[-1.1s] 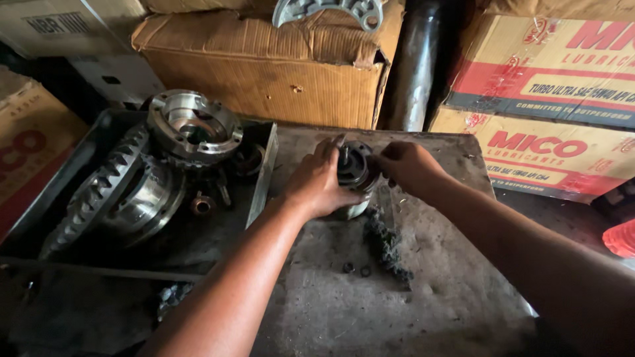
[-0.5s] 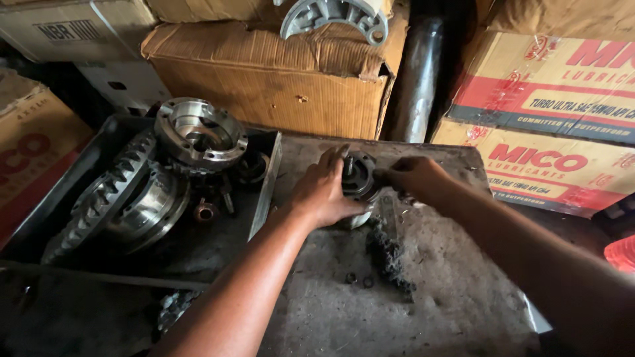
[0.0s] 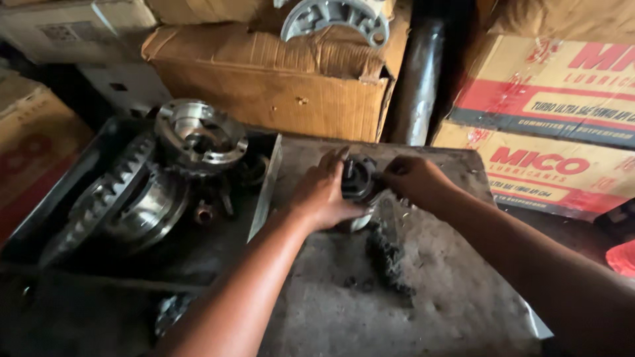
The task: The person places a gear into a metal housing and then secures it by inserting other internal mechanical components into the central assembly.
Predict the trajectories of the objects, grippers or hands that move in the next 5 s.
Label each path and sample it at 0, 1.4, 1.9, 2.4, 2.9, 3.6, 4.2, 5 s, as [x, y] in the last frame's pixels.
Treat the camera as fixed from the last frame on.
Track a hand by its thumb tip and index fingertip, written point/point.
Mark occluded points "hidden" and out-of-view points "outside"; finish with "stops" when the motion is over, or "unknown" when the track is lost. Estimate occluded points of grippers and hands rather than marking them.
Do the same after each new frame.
left hand: [362, 216]/[341, 149] [362, 215]/[339, 148] [361, 215]/[339, 148] [361, 215]/[340, 149] [360, 214]/[341, 148] [358, 211]/[337, 143] [381, 212]/[333, 154] [372, 215]/[339, 158]
right hand: [378, 176]/[387, 184] [376, 178]/[384, 188] [378, 182]/[385, 192] [376, 177]/[380, 185] [379, 183]/[387, 192] [380, 175]/[382, 183] [372, 171]/[383, 174] [372, 169]/[382, 164]

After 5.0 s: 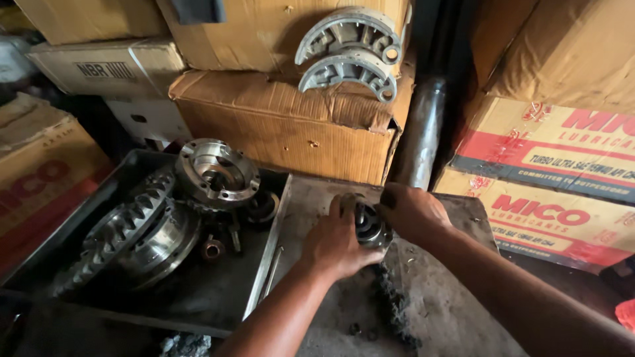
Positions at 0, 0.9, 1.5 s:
right hand: [379, 209]/[388, 204] [380, 217]/[390, 215] [386, 222]/[396, 221]

